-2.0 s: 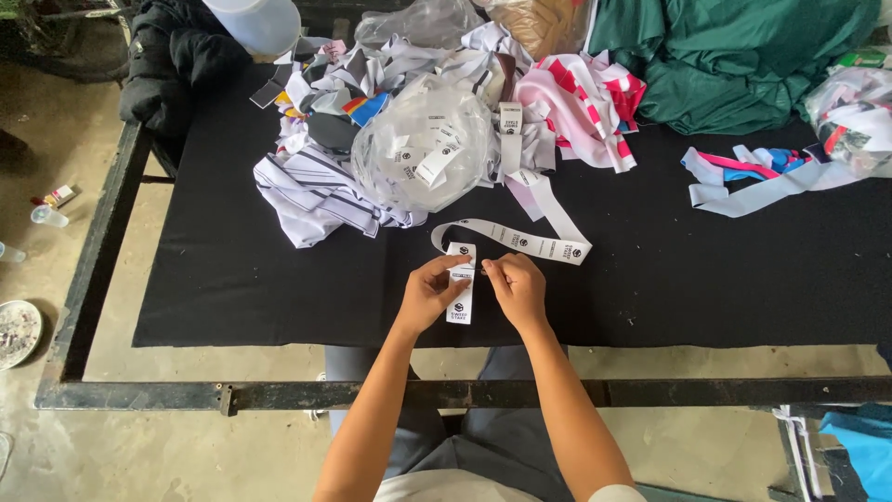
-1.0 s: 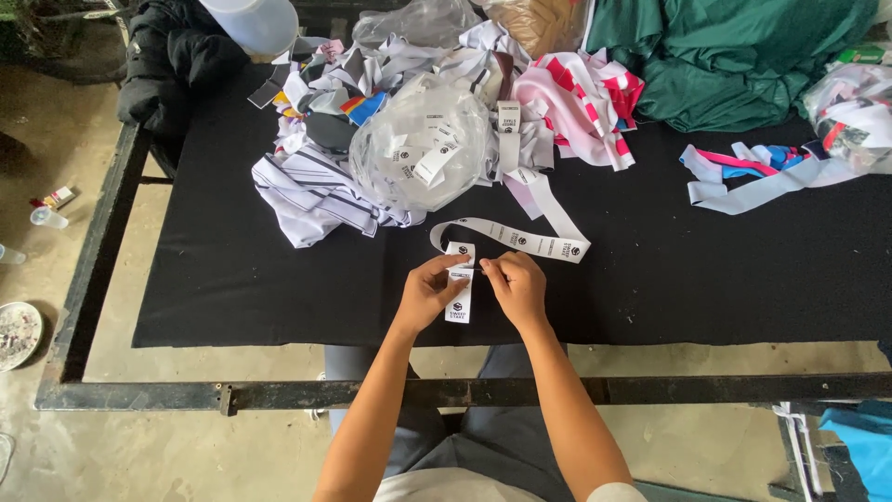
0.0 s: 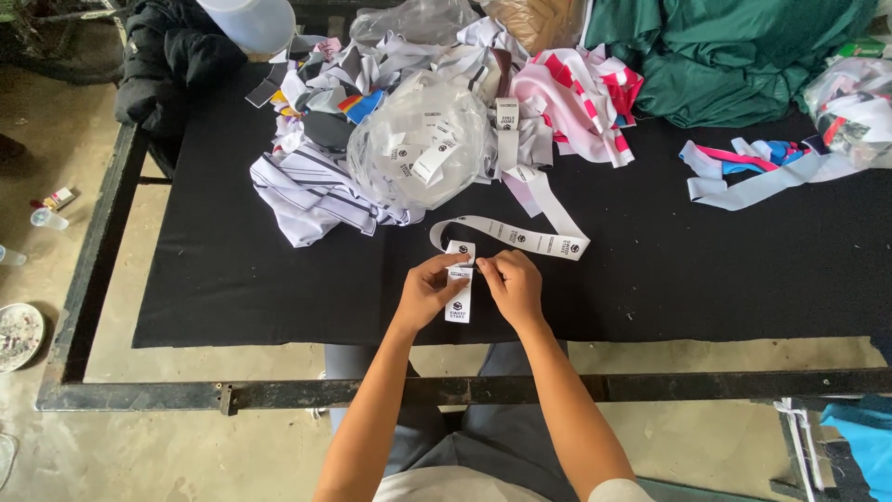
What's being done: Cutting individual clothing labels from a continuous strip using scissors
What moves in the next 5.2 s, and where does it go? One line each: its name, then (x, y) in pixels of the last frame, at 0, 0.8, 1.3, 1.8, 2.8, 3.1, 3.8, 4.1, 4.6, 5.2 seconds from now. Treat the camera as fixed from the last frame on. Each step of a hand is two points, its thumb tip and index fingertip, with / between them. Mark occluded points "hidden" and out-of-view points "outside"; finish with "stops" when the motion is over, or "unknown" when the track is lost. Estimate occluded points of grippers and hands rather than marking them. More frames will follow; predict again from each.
long white printed label strip: (513, 236) (513, 235) (513, 235) (513, 235) (505, 233) (478, 226) (475, 226) (509, 238) stops
small thread-snip scissors: (478, 265) (477, 264) (476, 264) (475, 264) (498, 261) (486, 185) (498, 228) (510, 258) (512, 273) (504, 271)
single cut white clothing label: hidden hidden hidden (458, 298) (468, 278) (450, 194) (439, 140) stops
left hand: (465, 284)/(468, 258) (466, 284)/(468, 260) (467, 284)/(468, 259) (467, 284)/(468, 259) (463, 273)/(453, 251) (455, 265)/(452, 254) (445, 266)/(459, 244) (483, 290)/(486, 253) (468, 279)/(459, 247) (459, 266)/(454, 266)
right hand: (477, 258)/(483, 275) (475, 259)/(482, 275) (475, 259)/(480, 275) (473, 260)/(479, 276) (473, 262)/(481, 260) (466, 184)/(474, 189) (474, 230)/(481, 228) (489, 256)/(489, 251) (488, 270)/(485, 265) (475, 275)/(475, 266)

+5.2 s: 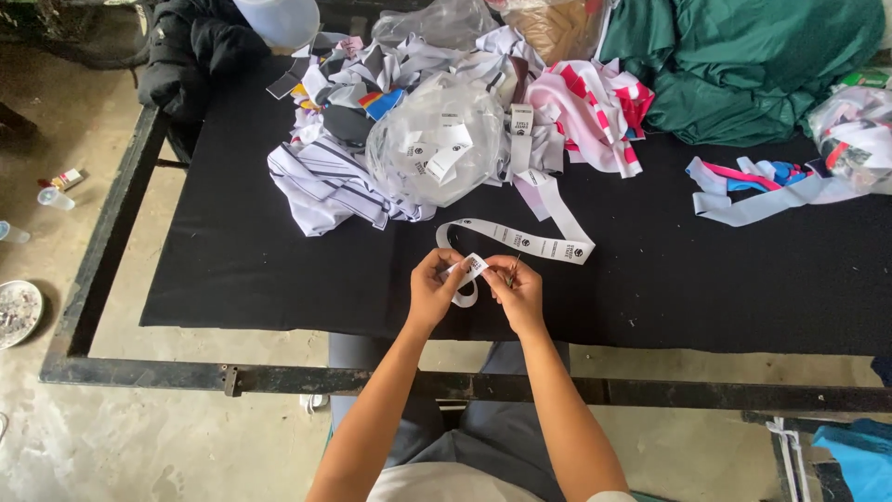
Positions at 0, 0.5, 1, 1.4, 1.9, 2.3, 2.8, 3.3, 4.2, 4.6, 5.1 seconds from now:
long white printed label strip: (516, 238) (515, 238) (518, 239) (519, 240) (517, 238) (518, 238) (517, 240) (516, 241) (516, 239) (496, 249) (453, 257)
small thread-snip scissors: (513, 271) (512, 270) (483, 269) (476, 264) (482, 261) (475, 262) (477, 267) (476, 269) (511, 266) (558, 264) (603, 266)
left hand: (469, 263)/(464, 262) (481, 269)/(477, 268) (462, 258)/(461, 252) (455, 253)/(460, 252) (454, 252)/(466, 256) (467, 264)/(472, 271) (467, 267)/(468, 277) (466, 267)/(468, 278) (470, 277)/(471, 289) (461, 270)/(456, 271) (365, 238)/(363, 244)
right hand: (484, 273)/(484, 264) (486, 272)/(486, 268) (474, 274)/(474, 255) (484, 269)/(473, 265) (494, 263)/(484, 262) (484, 267)/(476, 267) (483, 268)/(476, 268) (484, 267)/(476, 277) (503, 266)/(491, 264) (538, 251)/(543, 260) (588, 253)/(584, 264)

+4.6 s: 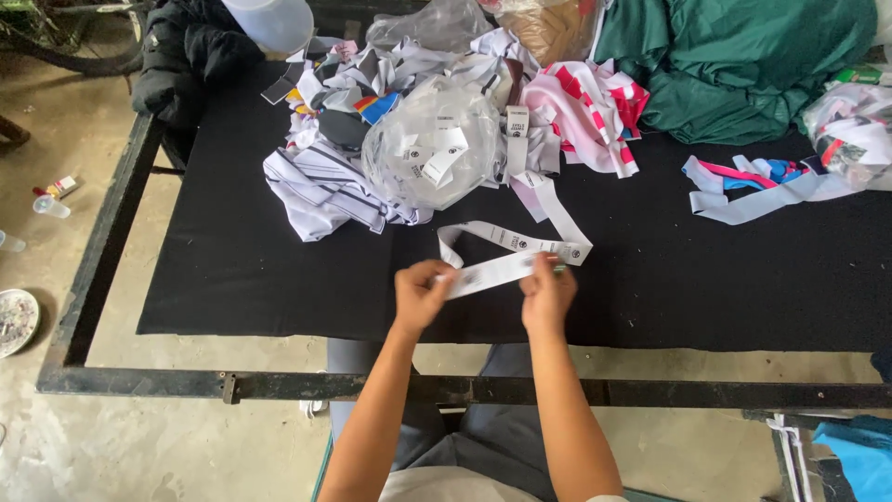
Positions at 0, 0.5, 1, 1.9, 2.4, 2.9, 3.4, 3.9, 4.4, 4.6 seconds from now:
long white printed label strip: (495, 251) (452, 260) (430, 249) (439, 247) (444, 244) (455, 251) (442, 246) stops
small thread-snip scissors: (557, 265) (602, 266) (529, 268) (551, 257) (522, 267) (487, 283) (496, 276) (494, 275) (485, 265) (486, 264)
left hand: (460, 273)/(456, 274) (363, 242)/(362, 248) (494, 296)/(485, 286) (480, 291)/(480, 263) (469, 272)/(469, 252) (438, 257)/(449, 241) (471, 279)/(469, 254) (449, 261)/(447, 245) (438, 257)/(430, 238) (452, 263)/(446, 244)
right hand: (537, 253)/(543, 261) (587, 253)/(583, 265) (502, 266)/(502, 265) (523, 256)/(521, 259) (491, 266)/(493, 261) (466, 289)/(473, 297) (477, 278)/(481, 288) (481, 274)/(480, 265) (488, 267)/(479, 265) (495, 265)/(485, 268)

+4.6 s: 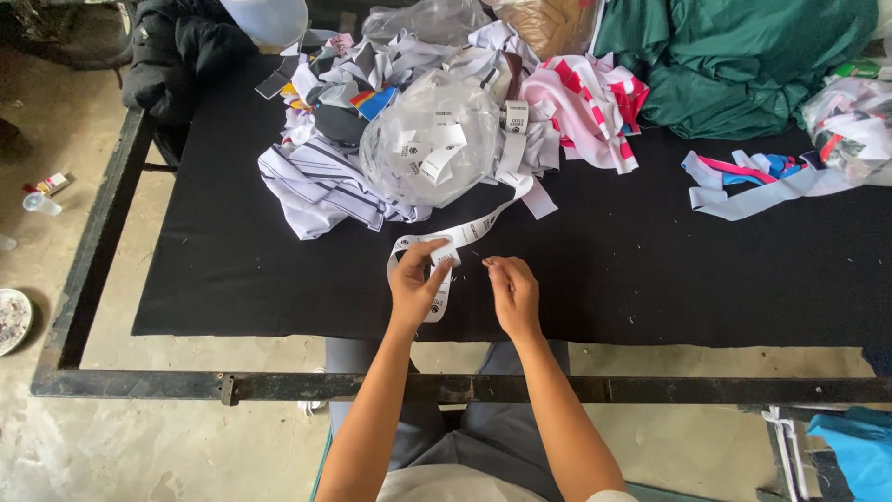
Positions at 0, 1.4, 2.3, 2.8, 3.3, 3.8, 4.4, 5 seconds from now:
left hand: (450, 260)/(444, 241) (473, 290)/(480, 264) stops
right hand: (494, 262)/(483, 265) (505, 256)/(498, 287) stops

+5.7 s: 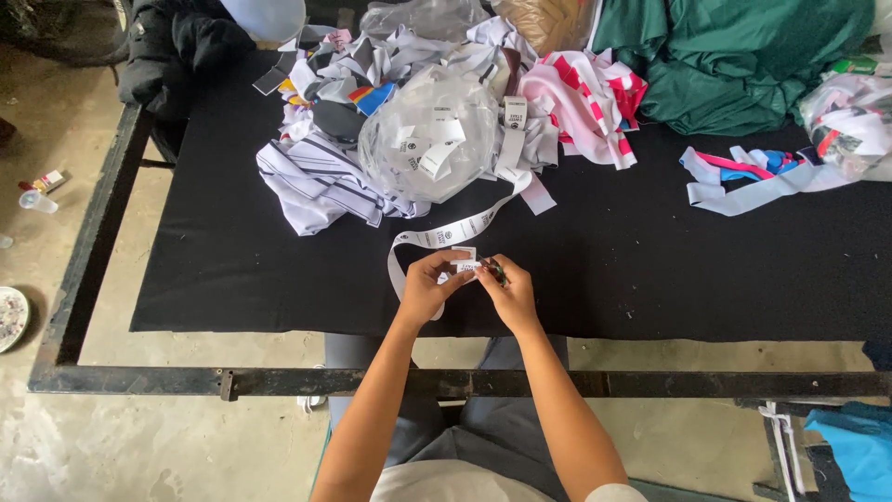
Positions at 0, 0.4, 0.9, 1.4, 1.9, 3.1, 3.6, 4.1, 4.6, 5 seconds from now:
long white printed label strip: (438, 238) (436, 238) (437, 237) (485, 248) (503, 294) (529, 167) (525, 224) (513, 226) (538, 97) (493, 191)
small thread-snip scissors: (495, 271) (517, 252) (502, 238) (475, 255) hidden hidden (470, 256) (450, 279) (672, 64) (483, 236)
left hand: (473, 277)/(469, 255) (467, 269)/(467, 258) (448, 334)/(449, 344) (462, 244)/(465, 240) (454, 263)/(452, 260) (440, 187)/(435, 198) (445, 265)/(449, 258) (439, 240)/(456, 261) (409, 153)/(422, 152) (444, 249)/(446, 246)
right hand: (477, 270)/(478, 275) (508, 251)/(511, 247) (512, 246)/(512, 250) (457, 270)/(450, 271) (504, 237)/(487, 231) (519, 178)/(526, 181) (455, 253)/(465, 251) (435, 268)/(442, 267) (632, 10)/(662, 10) (468, 231)/(476, 231)

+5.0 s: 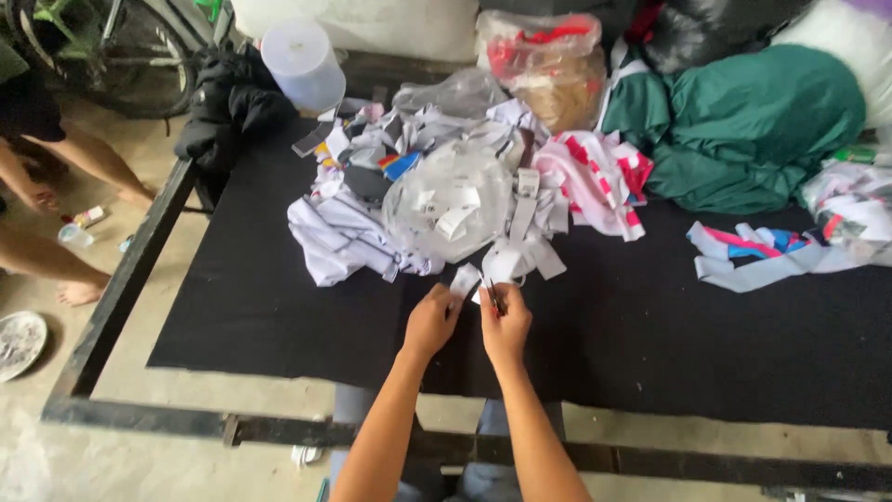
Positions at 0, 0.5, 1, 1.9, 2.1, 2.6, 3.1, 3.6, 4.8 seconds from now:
long white printed label strip: (507, 255) (504, 260) (507, 261) (477, 311) (479, 296) (478, 299) (485, 289) (494, 301) (478, 295)
small thread-snip scissors: (496, 298) (518, 299) (519, 304) (549, 315) (546, 290) (550, 284) stops
left hand: (457, 307)/(460, 304) (462, 274)/(461, 264) (471, 259)/(458, 253) (416, 282)/(411, 272) (430, 288)/(413, 267) (441, 298)/(429, 281) (461, 294)/(457, 294) (476, 321)/(472, 285) (422, 285)/(411, 266)
right hand: (482, 292)/(490, 293) (508, 289)/(515, 289) (502, 291)/(509, 293) (512, 322)/(515, 333) (532, 284)/(550, 279) (533, 294)/(542, 279) (470, 315)/(472, 281) (514, 294)/(508, 279) (532, 295)/(563, 285)

